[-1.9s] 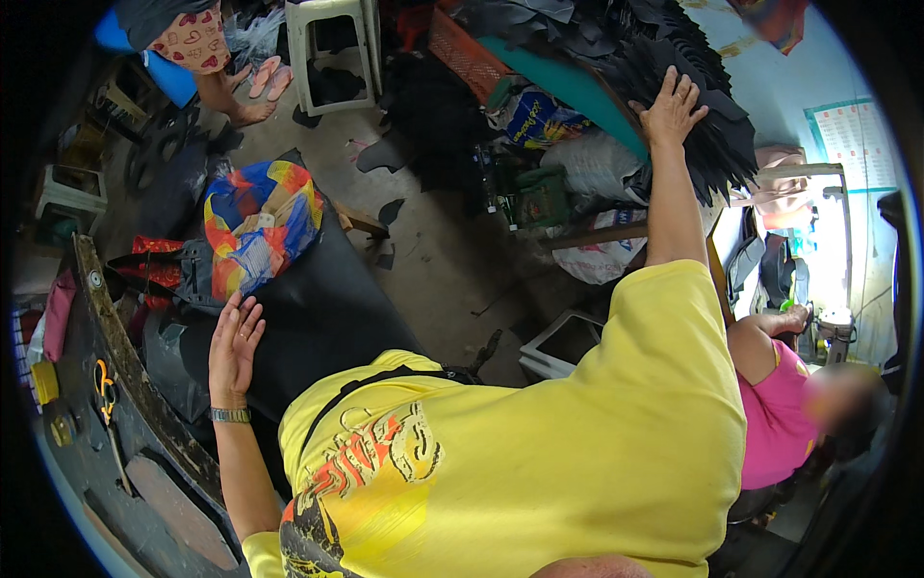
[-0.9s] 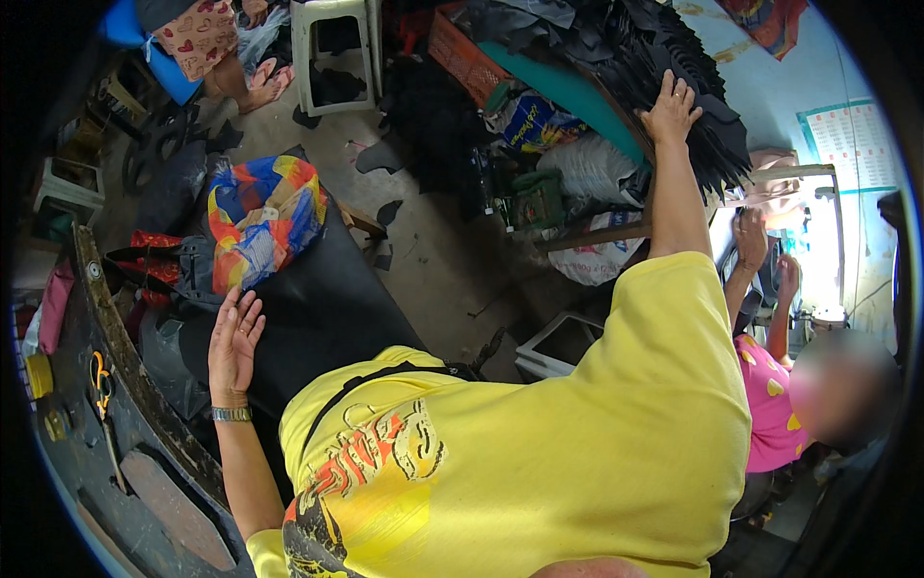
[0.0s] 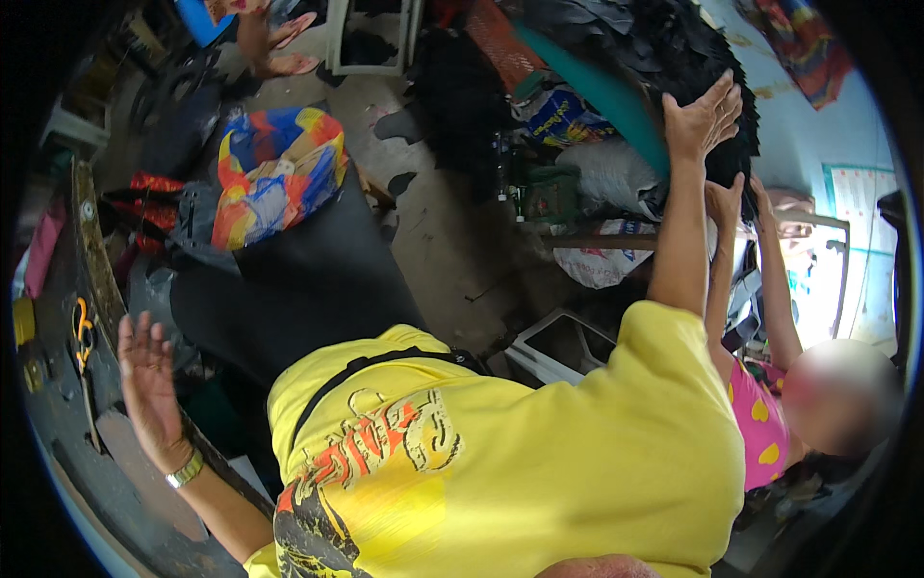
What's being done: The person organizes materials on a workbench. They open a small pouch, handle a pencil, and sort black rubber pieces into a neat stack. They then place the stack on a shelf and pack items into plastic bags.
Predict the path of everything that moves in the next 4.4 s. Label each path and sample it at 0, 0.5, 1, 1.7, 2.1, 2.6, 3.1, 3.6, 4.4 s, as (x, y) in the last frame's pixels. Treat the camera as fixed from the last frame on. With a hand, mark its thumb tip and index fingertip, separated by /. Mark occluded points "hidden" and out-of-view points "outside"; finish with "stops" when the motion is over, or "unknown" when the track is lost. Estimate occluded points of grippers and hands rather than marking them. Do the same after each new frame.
left hand: (121, 361)/(128, 316) (141, 513)/(121, 493) (205, 513)/(183, 521) (204, 500)/(177, 508) (209, 503)/(181, 510) (216, 505)/(188, 513) (222, 509)/(192, 517) (228, 514)/(202, 526) (217, 505)/(191, 517)
right hand: (674, 89)/(721, 70) (324, 251)/(317, 244) (340, 260)/(317, 248) (347, 275)/(320, 257) (353, 276)/(324, 257) (368, 269)/(334, 259) (371, 274)/(336, 272) (385, 270)/(353, 270) (374, 255)/(337, 260)

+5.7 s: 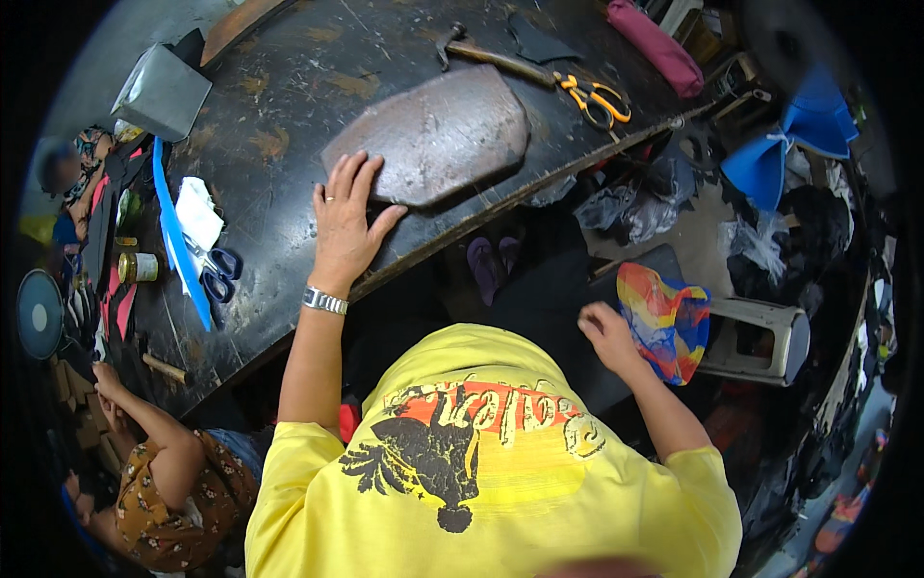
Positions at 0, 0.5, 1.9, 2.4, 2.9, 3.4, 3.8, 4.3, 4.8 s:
multicolored mesh bag: (664, 318) (664, 318) (664, 318) (664, 318) (664, 318) (654, 318) (670, 313) (637, 325) (643, 329)
black rubber piece: (539, 40) (539, 40) (481, 86) (530, 190) (605, 316) (595, 302) (595, 299) hidden hidden
left hand: (400, 209)/(377, 160) (448, 196)/(433, 140) (450, 85)/(448, 75) (506, 140)/(511, 147) (589, 344)/(602, 328) (585, 357)/(583, 332) (584, 361)/(592, 329) (585, 357)/(595, 334) (442, 201)/(428, 149)
right hand: (581, 326)/(583, 320) (574, 428)/(573, 425) (502, 71)/(507, 64) (532, 173)/(530, 174) (617, 335)/(624, 315) (621, 347)/(658, 307) (654, 334)/(685, 304) (601, 357)/(644, 316) (572, 221)/(584, 203)

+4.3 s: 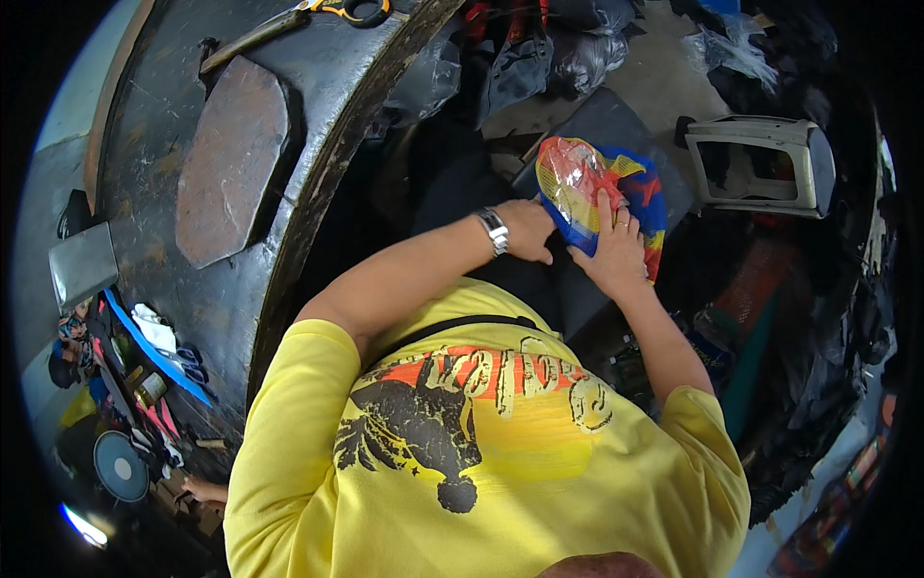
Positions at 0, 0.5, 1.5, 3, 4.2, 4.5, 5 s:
clear plastic bag with teal and black pieces: (424, 84) (424, 84) hidden (453, 84) (452, 106) (434, 103) (426, 143)
left hand: (548, 264)/(556, 227) (273, 215)/(229, 184) (276, 231)/(225, 201) (262, 234)/(217, 203) (250, 249)/(202, 224) unknown
right hand: (573, 252)/(607, 187) (450, 123)/(470, 89) (414, 50)/(415, 51) (435, 112)/(439, 91) (432, 85)/(453, 50) (436, 91)/(446, 64) (411, 93)/(447, 84)

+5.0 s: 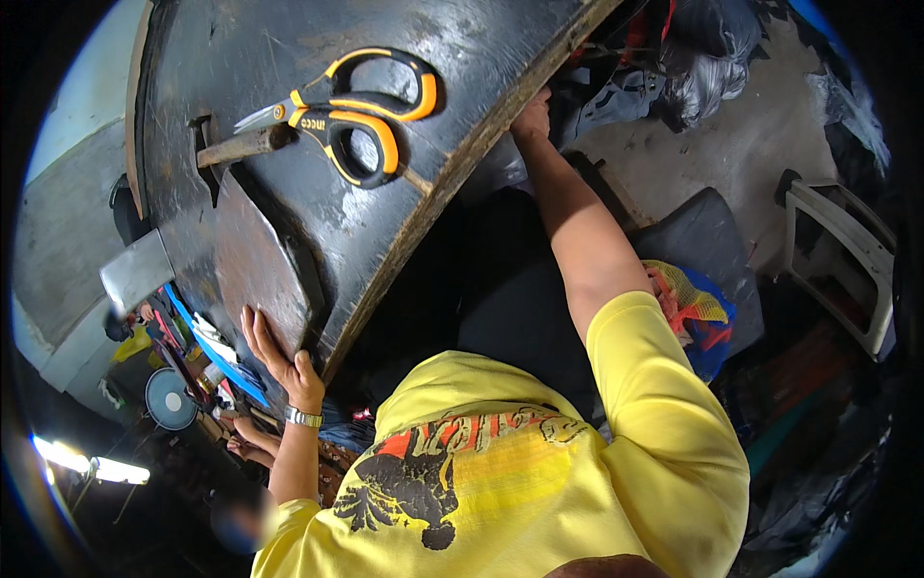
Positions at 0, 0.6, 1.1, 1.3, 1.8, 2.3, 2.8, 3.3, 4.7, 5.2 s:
clear plastic bag with teal and black pieces: (502, 162) (471, 196) (500, 186) (525, 213) (665, 469) outside (208, 346) (211, 264) (212, 272) (177, 271)
left hand: (302, 351)/(254, 311) (304, 349)/(257, 307) (306, 333)/(260, 297) (308, 326)/(262, 292) (313, 311)/(266, 278) (490, 471)/(421, 492) (209, 337)/(166, 379) (280, 329)/(223, 315) (230, 316)/(212, 313) (302, 347)/(280, 338)
right hand: (488, 103)/(534, 91) (427, 138)/(421, 125) (504, 210)/(508, 184) (545, 234)/(557, 205) (672, 548)/(713, 535) outside (147, 464)/(143, 460) (253, 251)/(238, 218) (458, 351)/(469, 328) (537, 219)/(544, 206)

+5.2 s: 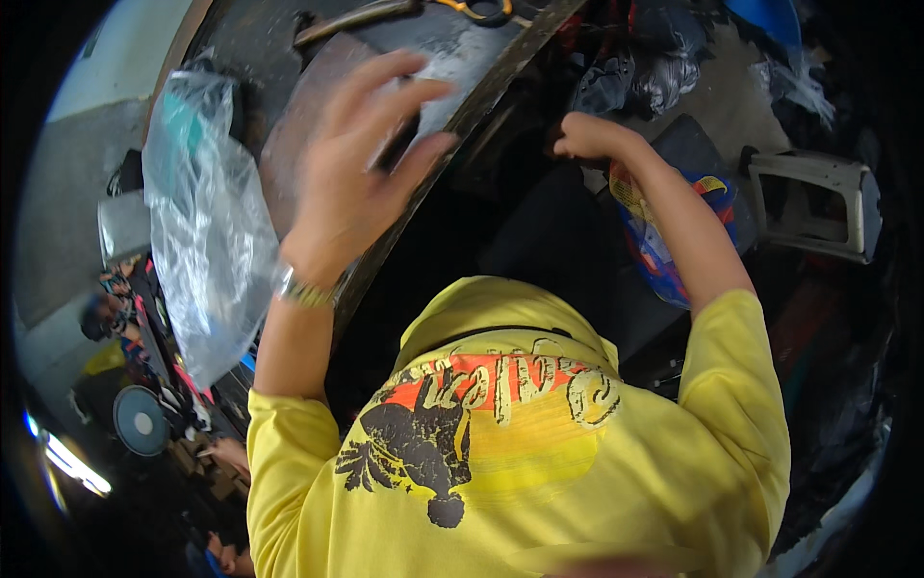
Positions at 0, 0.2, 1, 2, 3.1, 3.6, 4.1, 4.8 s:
left hand: (392, 141)/(401, 87) (519, 65)/(538, 9) (523, 59)/outside (516, 65)/outside (520, 66)/outside (521, 65)/outside (529, 51)/outside (539, 26)/outside
right hand: (553, 157)/(555, 152) (522, 127)/(525, 122) (462, 81)/(472, 78) (429, 64)/(426, 60) (482, 78)/(503, 64) (499, 42)/(498, 43) (466, 25)/(440, 14) (528, 92)/(536, 75)

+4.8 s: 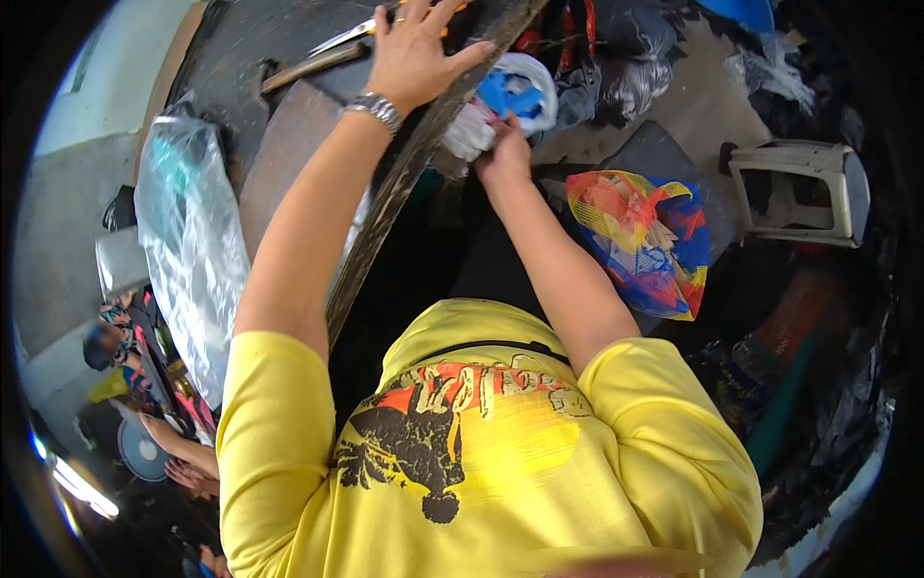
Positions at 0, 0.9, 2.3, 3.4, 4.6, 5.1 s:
white plastic bag with blue strips: (505, 101) (236, 184) (261, 204) (288, 195) (291, 173) (293, 163)
left hand: (483, 53)/outside (260, 253)/(247, 198) (252, 237)/(211, 209) (290, 236)/(236, 199) (316, 215)/(277, 165) (310, 200)/(250, 157)
right hand: (487, 116)/(495, 98) (306, 221)/(271, 205) (319, 196)/(252, 147) (338, 181)/(292, 117) (278, 106)/(263, 92) (268, 89)/(253, 69)

